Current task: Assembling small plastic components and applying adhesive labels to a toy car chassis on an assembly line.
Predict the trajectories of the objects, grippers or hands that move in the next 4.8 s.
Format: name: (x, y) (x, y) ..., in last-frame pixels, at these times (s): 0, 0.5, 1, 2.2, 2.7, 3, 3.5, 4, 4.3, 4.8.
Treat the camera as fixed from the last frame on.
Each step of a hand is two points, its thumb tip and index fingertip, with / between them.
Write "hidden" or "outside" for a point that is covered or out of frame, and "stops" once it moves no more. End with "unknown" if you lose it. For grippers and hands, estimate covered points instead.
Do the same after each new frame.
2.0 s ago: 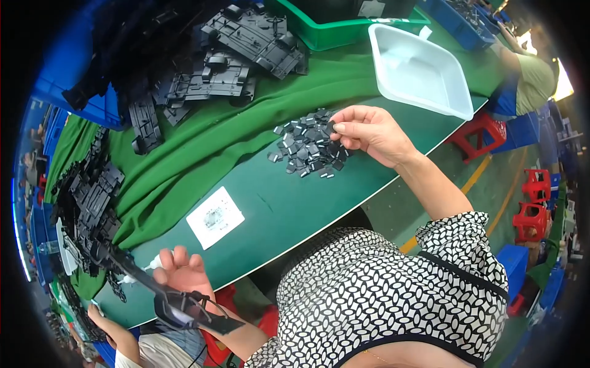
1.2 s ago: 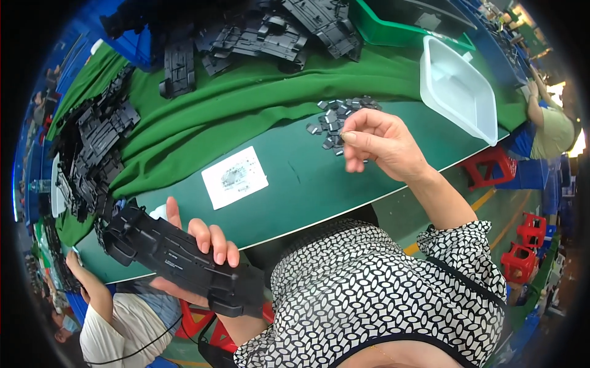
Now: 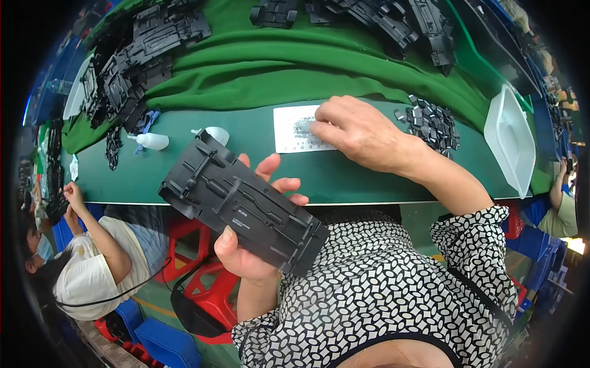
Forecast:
black toy car chassis: (242, 205) (242, 203) (244, 205) (256, 175) (257, 177) (255, 195) (285, 200) (261, 182) (266, 174) (263, 176)
small black plastic tab: (311, 128) (317, 131) (321, 125) (346, 196) (345, 200) (354, 187) (369, 186) (337, 192) (341, 193) (336, 196)
left hand: (220, 235)/(242, 155) (222, 228)/(246, 155) (228, 229)/(249, 156) (189, 227)/(239, 125) (193, 250)/(256, 127) (194, 282)/(263, 135) (227, 287)/(315, 149) (195, 225)/(261, 136) (204, 213)/(259, 133) (201, 206)/(253, 135)
right hand: (333, 138)/(327, 130) (339, 139)/(337, 132) (329, 121)/(334, 117) (369, 205)/(365, 197) (369, 207)/(362, 201) (374, 191)/(372, 190) (365, 195)/(363, 204) (417, 183)/(417, 179) (429, 162)/(433, 155) (432, 160)/(433, 154)

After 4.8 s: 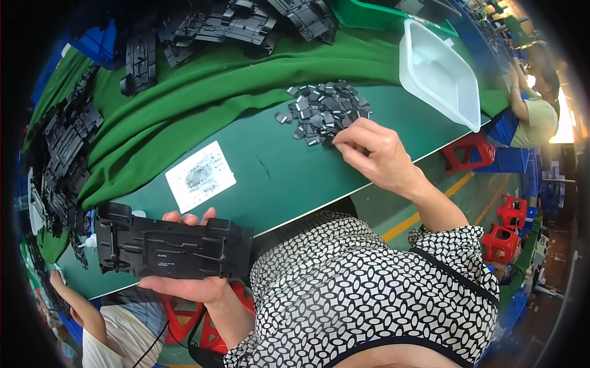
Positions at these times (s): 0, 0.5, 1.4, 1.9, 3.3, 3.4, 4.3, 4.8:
black toy car chassis: (173, 247) (177, 250) (178, 250) hidden (162, 218) (161, 217) (165, 207) (143, 225)
small black plastic tab: (247, 234) (243, 238) (224, 254) hidden (225, 217) (225, 216) (221, 234) (198, 223)
small black plastic tab: (334, 143) (303, 142) (204, 178) (194, 173) (230, 272) (232, 273) (235, 266) (217, 269)
left hand: (141, 290)/(150, 216) (144, 295)/(161, 220) (148, 303)/(169, 230) unknown
right hand: (344, 147)/(342, 141) (317, 140)/(311, 135) (225, 169)/(214, 168) (209, 166)/(208, 159) (256, 255)/(240, 259) (256, 256)/(241, 263) (269, 250)/(249, 258) (260, 241)/(252, 238)

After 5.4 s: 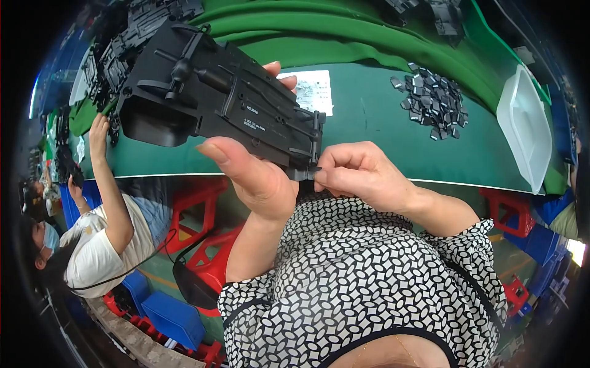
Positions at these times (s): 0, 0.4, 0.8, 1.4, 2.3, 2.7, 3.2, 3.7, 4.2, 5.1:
black toy car chassis: (235, 103) (233, 101) (244, 94) (118, 42) (151, 17) stops
black toy car chassis: outside outside outside outside outside outside outside (326, 105) (290, 81) (257, 121)
small black plastic tab: (321, 118) (320, 113) (335, 124) hidden hidden hidden hidden hidden hidden hidden
small black plastic tab: (312, 173) (310, 169) (306, 186) hidden hidden hidden hidden hidden hidden hidden
left hand: (182, 153)/(241, 64) (186, 153)/(232, 63) (164, 108)/(244, 49) (82, 58)/(89, 69) outside outside outside (244, 88)/(358, 135) (199, 132)/(258, 57) (210, 124)/(259, 84)
right hand: (319, 175)/(324, 188) (321, 174)/(320, 187) (338, 185)/(341, 185) (379, 165)/(386, 163) (382, 166)/(392, 164) (384, 166)/(392, 163) (384, 164)/(391, 163) (438, 91)/(419, 55) (390, 122)/(372, 111) (454, 140)/(459, 134)

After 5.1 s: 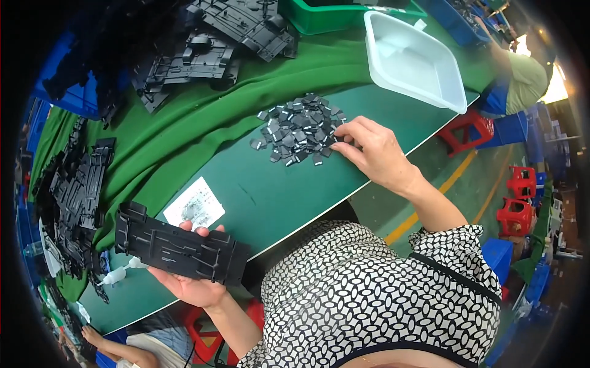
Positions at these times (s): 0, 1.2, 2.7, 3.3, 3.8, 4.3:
black toy car chassis: (181, 248) (175, 250) hidden (172, 269) (174, 267) (170, 262)
small black plastic tab: (336, 141) (269, 170) (193, 210) (191, 212) (197, 204) (222, 224)
right hand: (344, 142)/(344, 134) (276, 169)/(267, 161) (211, 206)/(198, 206) (197, 205)/(205, 197) (198, 199)/(208, 196) (236, 220)/(228, 213)

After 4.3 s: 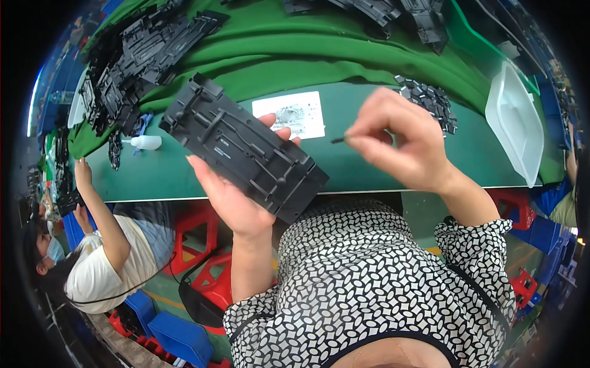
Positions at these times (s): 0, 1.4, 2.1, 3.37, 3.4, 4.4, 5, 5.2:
black toy car chassis: (243, 149) (250, 140) (234, 180) (231, 175) (230, 176) (239, 175) (236, 172) (236, 170)
small black plastic tab: (338, 141) (333, 178) (341, 162) (313, 181) (311, 183) (315, 186) (309, 190) (308, 189)
small black plastic tab: hidden hidden hidden (430, 142) (430, 142) (377, 139) (296, 116) (296, 117)
left hand: (188, 164)/(241, 111) (190, 176)/(260, 110) (188, 240)/(246, 123) (183, 211)/(238, 138) (183, 211)/(237, 140) (196, 211)/(234, 147) (199, 210)/(248, 149) (198, 210)/(256, 149)
right hand: (355, 144)/(354, 133) (360, 192)/(360, 185) (350, 183)/(349, 180) (392, 179)/(393, 174) (405, 171)/(405, 167) (387, 143)/(378, 132) (316, 116)/(302, 109) (317, 117)/(305, 110)

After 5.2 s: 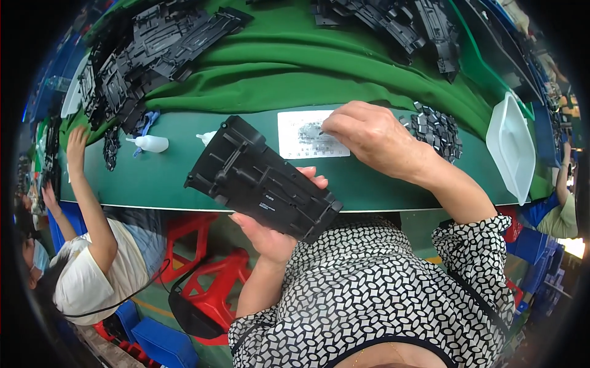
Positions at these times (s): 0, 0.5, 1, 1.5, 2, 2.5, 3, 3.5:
black toy car chassis: (264, 181) (264, 181) (265, 180) (265, 178) (288, 146) (307, 137) (308, 133) hidden
small black plastic tab: (336, 204) (337, 205) (338, 206) (341, 206) (357, 174) (368, 176) (367, 178) hidden
small black plastic tab: (323, 132) (324, 139) (320, 132) (354, 118) (371, 184) (344, 215) (337, 213) (338, 214)
right hand: (341, 134)/(332, 127) (340, 142)/(335, 134) (336, 139)/(340, 135) (362, 114)/(367, 119) (381, 183)/(382, 177) (365, 219)/(361, 212) (360, 218)/(356, 213) (360, 222)/(352, 217)

